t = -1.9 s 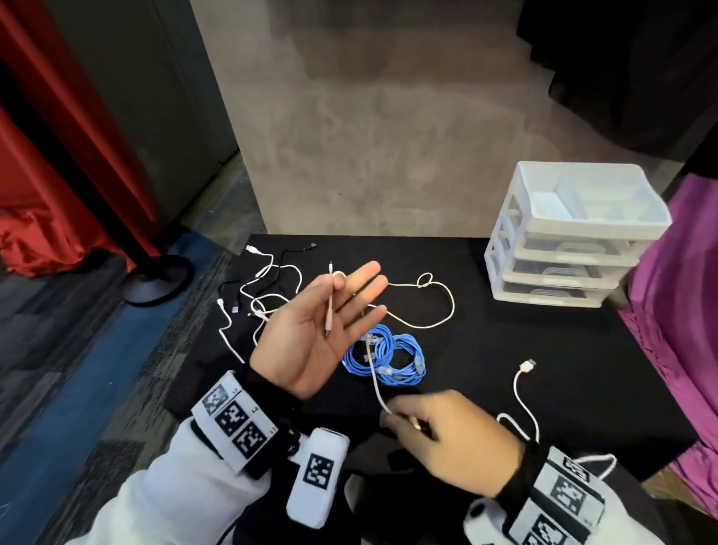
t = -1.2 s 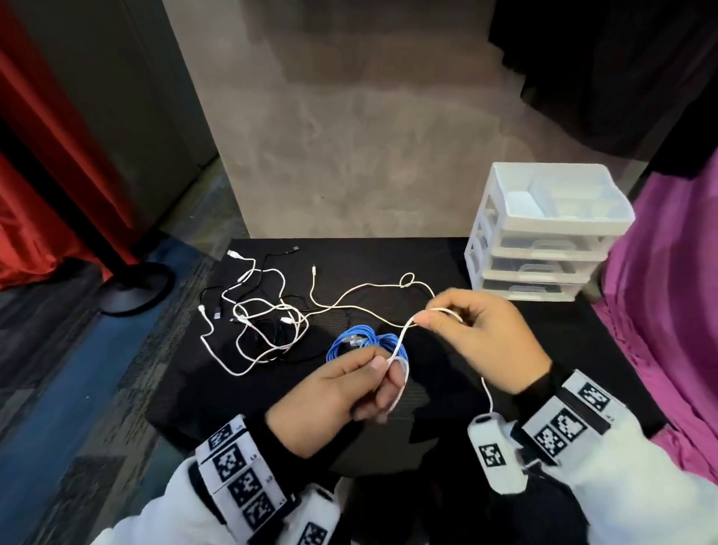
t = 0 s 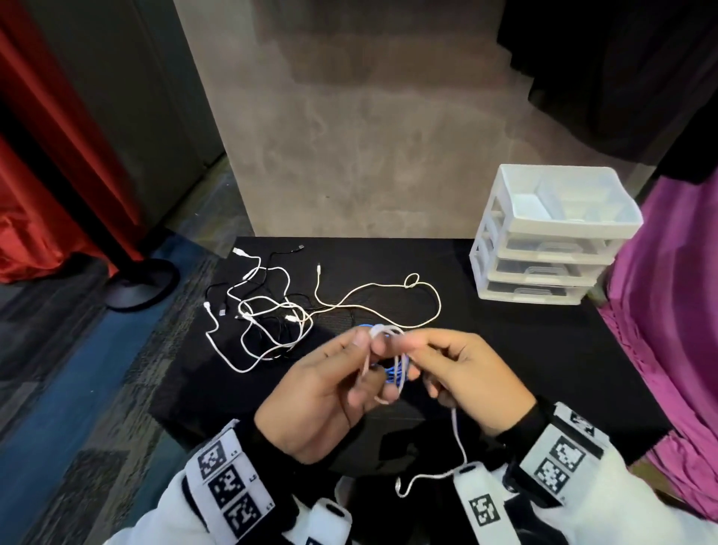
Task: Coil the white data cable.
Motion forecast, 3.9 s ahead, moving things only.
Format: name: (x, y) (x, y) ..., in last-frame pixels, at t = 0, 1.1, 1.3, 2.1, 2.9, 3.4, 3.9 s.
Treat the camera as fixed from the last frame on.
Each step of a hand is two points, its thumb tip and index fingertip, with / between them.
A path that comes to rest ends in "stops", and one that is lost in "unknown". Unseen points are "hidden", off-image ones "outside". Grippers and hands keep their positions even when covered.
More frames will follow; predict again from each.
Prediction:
white USB data cable: (387, 362) (353, 318) (330, 326) (375, 334) (407, 356) (404, 352) (353, 320)
left hand: (371, 335)/(386, 354) (325, 292)/(346, 313) (316, 280)/(331, 301) (353, 308)/(376, 329) (384, 344)/(397, 371) (380, 342)/(393, 365) (324, 297)/(336, 318)
right hand: (406, 343)/(391, 348) (392, 387)/(379, 395) (373, 441)/(365, 451) (405, 376)/(397, 398) (421, 342)/(403, 351) (391, 376)/(383, 350) (444, 371)/(436, 371)

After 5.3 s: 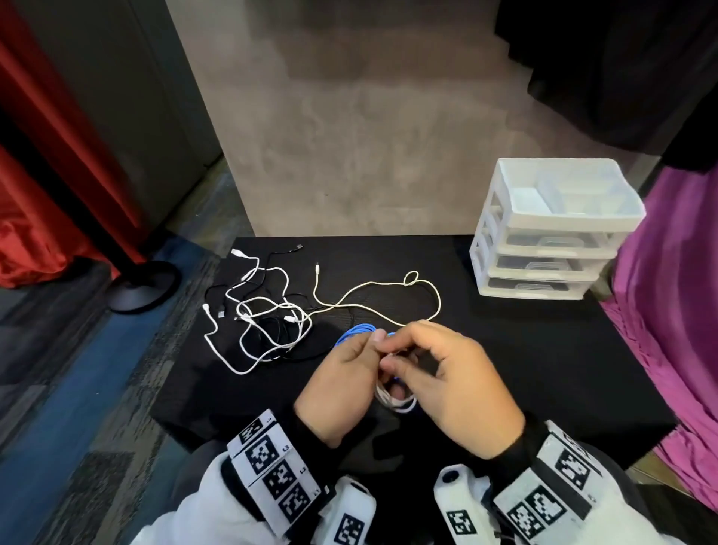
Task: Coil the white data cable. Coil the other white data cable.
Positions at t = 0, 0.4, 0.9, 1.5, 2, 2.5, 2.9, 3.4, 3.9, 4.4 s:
white USB data cable: (396, 393) (397, 388) (390, 371) (394, 387) (394, 383) (394, 384) (394, 352) (400, 349) stops
off-white USB data cable: (390, 289) (390, 289) (390, 289) (390, 289) (390, 289) (390, 289) (390, 289) (390, 289) (350, 289) (375, 297)
coiled blue network cables: (361, 335) (361, 335) (361, 335) (361, 335) (361, 335) (361, 335) (366, 347) stops
left hand: (383, 330)/(404, 355) (378, 343)/(385, 371) (393, 345)/(397, 356) (388, 344)/(401, 375) (387, 355)/(383, 368) (381, 366)/(384, 368) (349, 361)/(349, 359) (353, 365)/(351, 360) (322, 363)/(325, 365) (316, 321)/(315, 321)
right hand: (384, 364)/(381, 351) (407, 333)/(409, 337) (397, 369)/(401, 359) (396, 376)/(395, 362) (398, 370)/(404, 359) (405, 363)/(405, 361) (405, 346)/(415, 343) (421, 319)/(421, 322) (383, 316)/(411, 335) (424, 316)/(428, 335)

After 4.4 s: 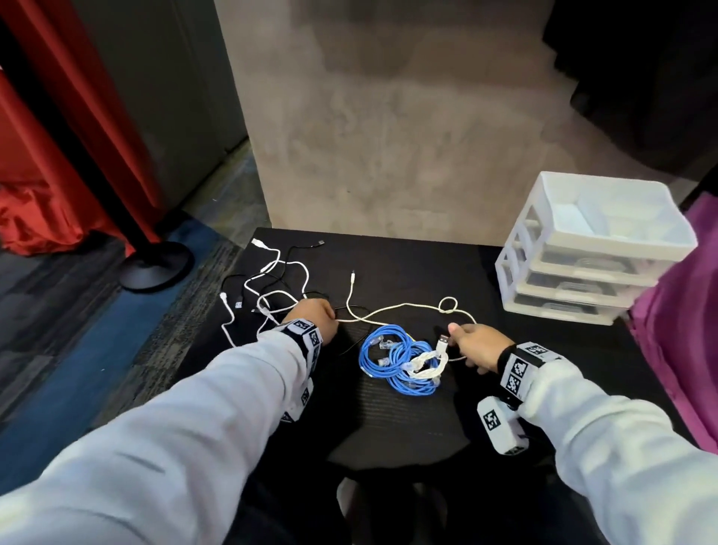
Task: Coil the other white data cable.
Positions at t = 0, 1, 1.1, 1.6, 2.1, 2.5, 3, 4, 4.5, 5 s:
off-white USB data cable: (415, 307) (623, 118) (648, 113) (545, 241) (504, 298) (485, 361) (482, 351) (469, 347) (454, 385) (425, 426)
left hand: (336, 321)/(335, 321) (466, 257)/(483, 257) (479, 274)/(491, 300) (376, 280)/(388, 296) (480, 380)/(473, 393) (466, 367)/(442, 387) (426, 336)/(440, 351) (357, 321)/(360, 332) (387, 323)/(391, 345) (423, 330)/(423, 362)
right hand: (448, 326)/(450, 346) (657, 114)/(626, 132) (689, 107)/(658, 132) (593, 237)/(583, 248) (545, 241)/(540, 242) (470, 370)/(467, 360) (491, 363)/(499, 368) (599, 372)/(595, 412) (509, 411)/(487, 424) (515, 369)/(500, 333)

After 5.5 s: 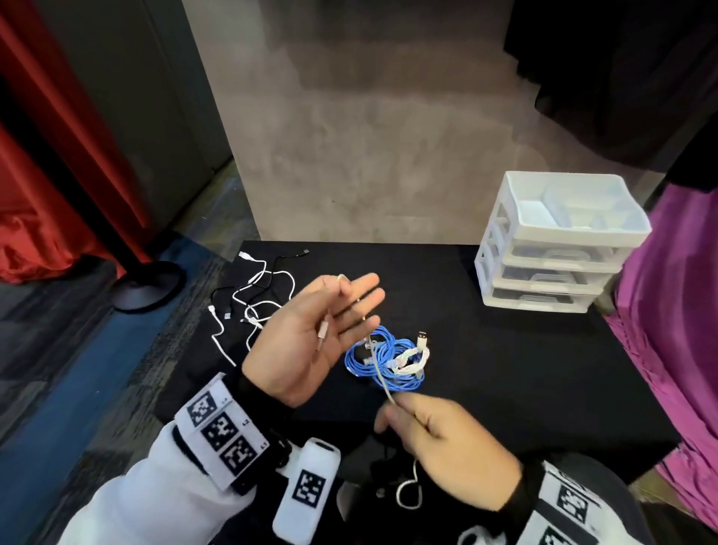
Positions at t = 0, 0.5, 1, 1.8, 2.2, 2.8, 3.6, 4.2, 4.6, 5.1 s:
off-white USB data cable: (379, 376) (427, 353) (429, 388) (389, 344) (386, 395) (402, 377) (413, 381) (418, 387) (411, 400) (411, 383)
left hand: (345, 285)/(352, 294) (416, 362)/(443, 363) (407, 359)/(405, 374) (365, 318)/(373, 325) (368, 335)/(386, 349) (394, 350)/(405, 376) (399, 359)/(414, 389) (406, 377)/(407, 413) (393, 368)/(395, 396) (390, 348)/(401, 384)
right hand: (385, 409)/(383, 434) (445, 334)/(434, 347) (426, 344)/(431, 361) (426, 355)/(417, 368) (403, 414)/(413, 430) (426, 362)/(420, 378) (434, 356)/(436, 374) (415, 396)/(423, 409) (428, 380)/(427, 383) (414, 383)/(400, 371)

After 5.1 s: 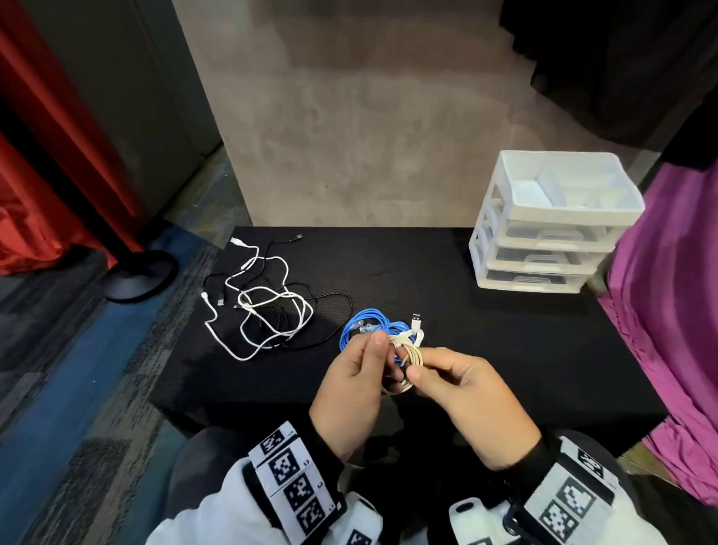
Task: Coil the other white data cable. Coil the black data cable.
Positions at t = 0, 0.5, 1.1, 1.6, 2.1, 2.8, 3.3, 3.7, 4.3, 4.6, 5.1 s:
white USB data cable: (412, 333) (412, 333) (412, 333) (412, 333) (412, 333) (412, 333) (412, 333) (412, 333) (407, 331) (424, 315) (425, 318)
off-white USB data cable: (404, 364) (409, 367) (420, 337) (410, 324) (421, 327) (435, 332) (429, 324) (425, 335) (365, 329) (391, 311) (382, 336)
black USB data cable: (304, 320) (304, 320) (304, 320) (304, 320) (304, 320) (304, 320) (304, 320) (304, 320) (304, 320) (304, 320) (325, 328)
coiled blue network cables: (371, 327) (371, 327) (371, 327) (371, 327) (371, 327) (371, 327) (371, 327) (371, 327) (383, 329) (402, 312) (399, 315)
left hand: (382, 329)/(394, 365) (384, 335)/(399, 363) (374, 328)/(387, 354) (375, 324)/(373, 339) (386, 329)/(399, 338) (417, 357)/(422, 356) (397, 335)/(405, 342) (396, 337)/(403, 343) (345, 332)/(346, 323) (375, 322)/(386, 311) (337, 354)/(329, 346)
right hand: (407, 364)/(393, 353) (413, 377)/(407, 331) (410, 358)/(421, 350) (430, 342)/(420, 357) (412, 349)/(403, 337) (428, 350)/(419, 341) (422, 350)/(425, 336) (417, 368)/(411, 345) (406, 345)/(413, 330) (433, 329)/(446, 314) (431, 344)/(427, 341)

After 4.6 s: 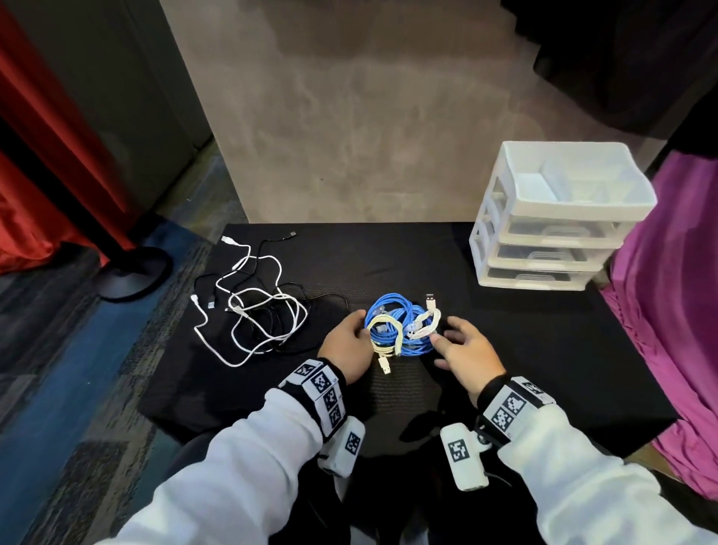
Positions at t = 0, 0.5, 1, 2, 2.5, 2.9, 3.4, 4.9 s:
white USB data cable: (423, 323) (420, 338) stops
off-white USB data cable: (385, 336) (374, 366) stops
black USB data cable: (301, 321) (318, 337) (338, 347) (455, 160) (451, 198) (446, 218) (472, 210) (401, 365)
left hand: (371, 327)/(383, 315) (333, 359)/(325, 351) (347, 343)/(345, 344) (329, 331)/(322, 311) (420, 369)/(424, 314) (409, 346)/(409, 315) (399, 339)/(404, 361) (388, 347)/(407, 364)
right hand: (433, 333)/(446, 317) (431, 351)/(427, 348) (351, 347)/(343, 346) (607, 117)/(534, 154) (553, 165)/(484, 199) (557, 184)/(494, 214) (636, 143)/(557, 167) (424, 328)/(425, 342)

